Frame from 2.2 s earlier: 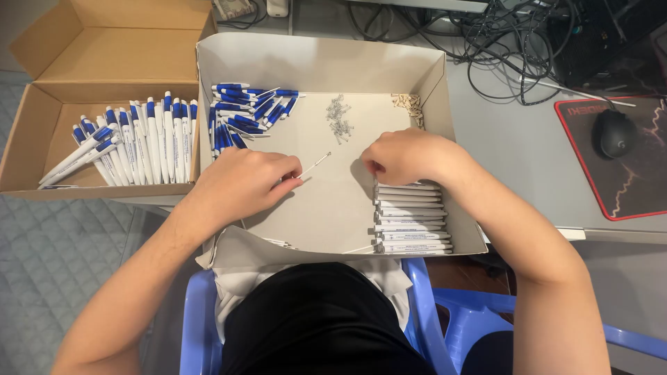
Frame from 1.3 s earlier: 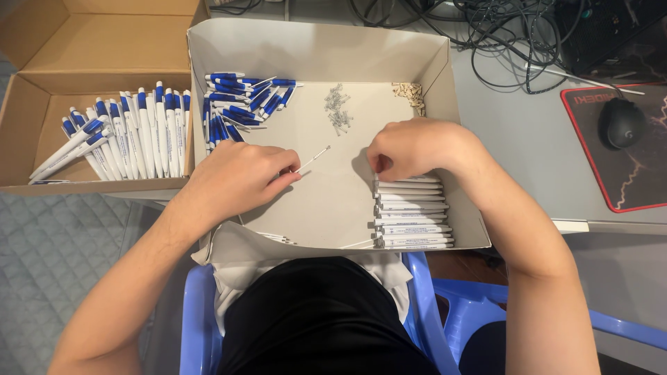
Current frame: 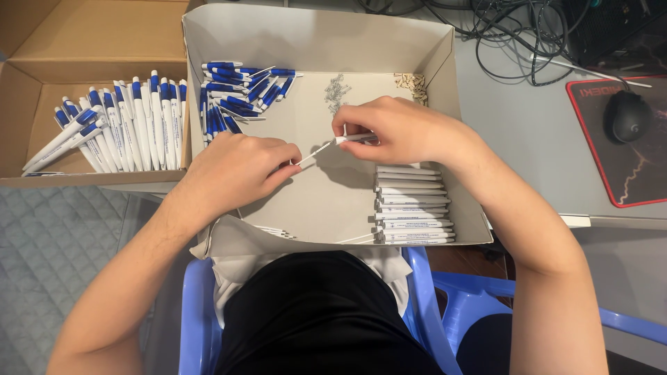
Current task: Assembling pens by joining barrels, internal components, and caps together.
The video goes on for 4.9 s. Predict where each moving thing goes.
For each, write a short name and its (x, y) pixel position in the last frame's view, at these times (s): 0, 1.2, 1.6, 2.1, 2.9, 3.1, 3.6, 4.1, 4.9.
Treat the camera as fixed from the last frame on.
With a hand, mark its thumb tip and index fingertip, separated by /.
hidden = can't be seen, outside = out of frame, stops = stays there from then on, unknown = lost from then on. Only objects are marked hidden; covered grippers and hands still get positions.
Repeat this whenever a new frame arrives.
thin white ink refill: (315, 153) (335, 131) hidden hidden hidden hidden hidden hidden hidden
white pen barrel: (356, 138) (344, 155) (336, 154) (339, 161) (335, 167) stops
left hand: (292, 166)/(291, 166) (328, 154)/(340, 118) (315, 150)/(325, 138) (316, 156)/(335, 151) (332, 161)/(339, 156) (334, 160)/(335, 162) (331, 166)/(333, 163) (338, 173)/(329, 167) (331, 168)/(321, 167)
right hand: (348, 144)/(344, 140) (338, 148)/(333, 138) (339, 151)/(341, 145) (355, 130)/(340, 129) (435, 88)/(428, 97) (437, 86)/(424, 95) (398, 88)/(396, 94) (354, 152)/(346, 157) (348, 154)/(341, 159)

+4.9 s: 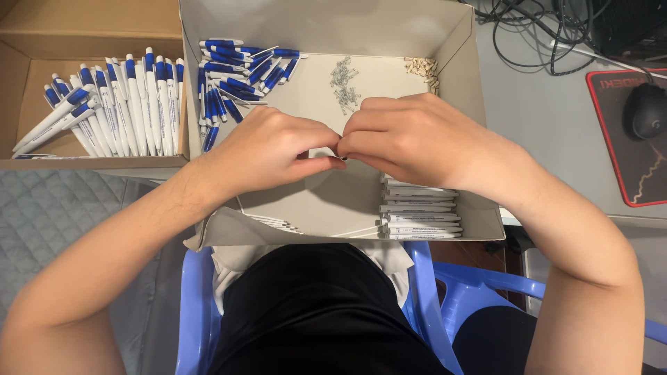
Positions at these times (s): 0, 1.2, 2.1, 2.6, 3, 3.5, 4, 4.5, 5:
white pen barrel: (343, 160) (335, 158) (335, 162) (333, 162) (334, 163) (335, 164) (338, 163) (342, 138) (363, 139)
blue and white pen cap with clip: hidden hidden (252, 119) (290, 108) (327, 142) (331, 150) (333, 154) (311, 130) (312, 143)
left hand: (334, 159)/(324, 157) (228, 93)/(238, 104) (243, 113)/(246, 115) (291, 114)/(293, 108) (323, 140)/(327, 135) (324, 149)/(335, 140) (318, 152)/(334, 142) (315, 135)/(314, 125) (323, 157)/(327, 130)
right hand: (354, 145)/(346, 150) (347, 150)/(341, 146) (342, 163)/(333, 157) (339, 164)/(328, 158) (339, 168)/(341, 162) (340, 167)/(342, 161) (337, 167)/(346, 163) (340, 148)/(343, 142) (342, 150)/(339, 128)

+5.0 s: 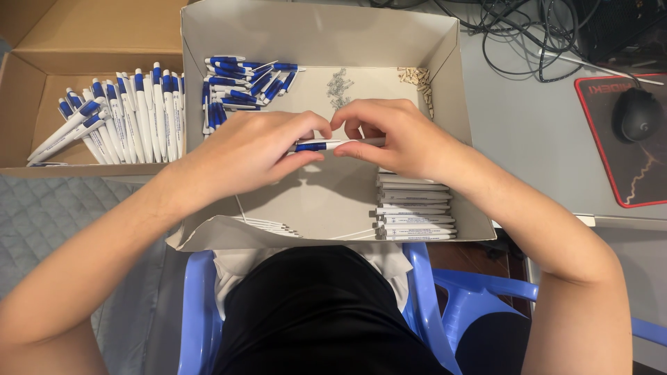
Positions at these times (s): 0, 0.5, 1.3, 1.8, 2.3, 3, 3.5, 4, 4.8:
blue and white pen cap with clip: (308, 147) (314, 146) (297, 139) (295, 139) (291, 137) (290, 137) (303, 141) (306, 147) (296, 159)
left hand: (319, 160)/(322, 135) (327, 154)/(328, 130) (307, 143)/(305, 131) (305, 142)/(302, 130) (302, 141)/(300, 129) (300, 139)/(298, 131) (306, 145)/(304, 147) (290, 155)/(327, 131) (285, 166)/(297, 156)
right hand: (337, 153)/(334, 133) (339, 148)/(338, 129) outside outside/(438, 356) (481, 269)/(482, 318) (399, 142)/(393, 100) (393, 157)/(371, 142) (391, 149)/(375, 145) (390, 145)/(376, 140)

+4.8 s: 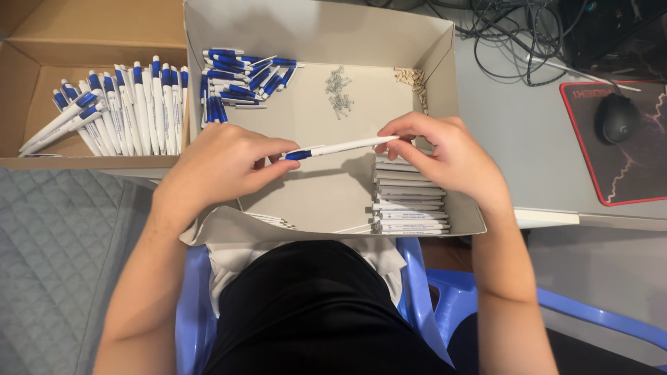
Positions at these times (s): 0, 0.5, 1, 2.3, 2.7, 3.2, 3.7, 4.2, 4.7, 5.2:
right hand: (389, 143)/(376, 138) (390, 141)/(377, 144) (386, 150)/(376, 136) (391, 151)/(379, 146) (390, 145)/(377, 153) (386, 155)/(375, 151) (387, 149)/(377, 160) (386, 153)/(374, 146) (389, 150)/(376, 158) (386, 155)/(373, 151)

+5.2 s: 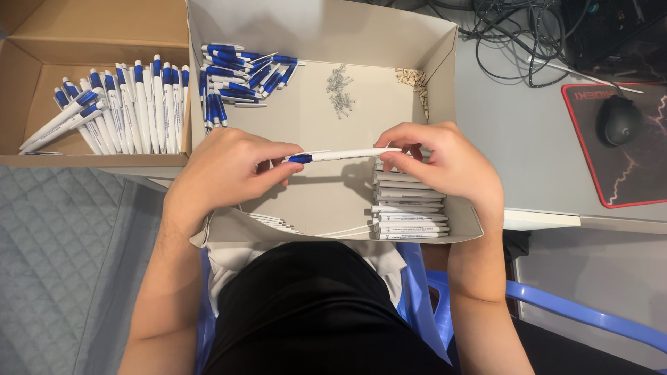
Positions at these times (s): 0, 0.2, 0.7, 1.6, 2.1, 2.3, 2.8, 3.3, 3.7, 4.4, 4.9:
white pen barrel: (356, 153) (355, 153) (356, 153) (354, 155) (354, 157) (354, 158) (354, 156) (354, 152) (352, 157) (344, 150) (174, 13)
blue and white pen cap with clip: (299, 158) (298, 158) (299, 158) (297, 159) (299, 160) (299, 160) (299, 161) (297, 160) (297, 160) (285, 143) (174, 71)
left hand: (289, 166)/(306, 156) (289, 166)/(306, 155) (291, 166)/(307, 155) (290, 167)/(308, 155) (291, 167)/(308, 156) (291, 167)/(308, 156) (291, 167)/(308, 157) (289, 168)/(306, 157) (289, 167)/(302, 160) (288, 149)/(301, 133) (66, 75)/(92, 79)
right hand: (387, 154)/(374, 150) (388, 154)/(375, 153) (386, 156)/(374, 151) (385, 160)/(378, 151) (385, 155)/(378, 165) (387, 150)/(383, 173) (385, 156)/(378, 162) (386, 155)/(377, 161) (386, 151)/(388, 178) (384, 159)/(388, 177) (384, 163)/(382, 170)

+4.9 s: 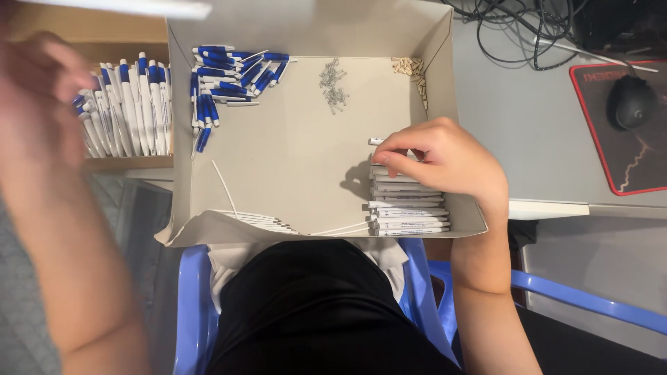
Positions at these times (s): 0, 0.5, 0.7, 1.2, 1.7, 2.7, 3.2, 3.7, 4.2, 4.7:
white pen barrel: (141, 5) (110, 79) (124, 91) (141, 108) (157, 98) stops
blue and white pen cap with clip: (157, 67) (55, 5) (90, 27) (129, 62) (144, 63) stops
thin white ink refill: (224, 187) (224, 187) (224, 187) (224, 187) (224, 187) (247, 192) (320, 126) (346, 103) (345, 108) (346, 92)
left hand: (47, 75)/(75, 79) (63, 8)/(54, 28) (95, 34)/(94, 13) (138, 69)/(131, 51) (144, 59)/(138, 46) (224, 180)/(228, 180) (300, 119)/(303, 124) (328, 102)/(325, 104) (324, 103)/(316, 106) (323, 97)/(318, 94)

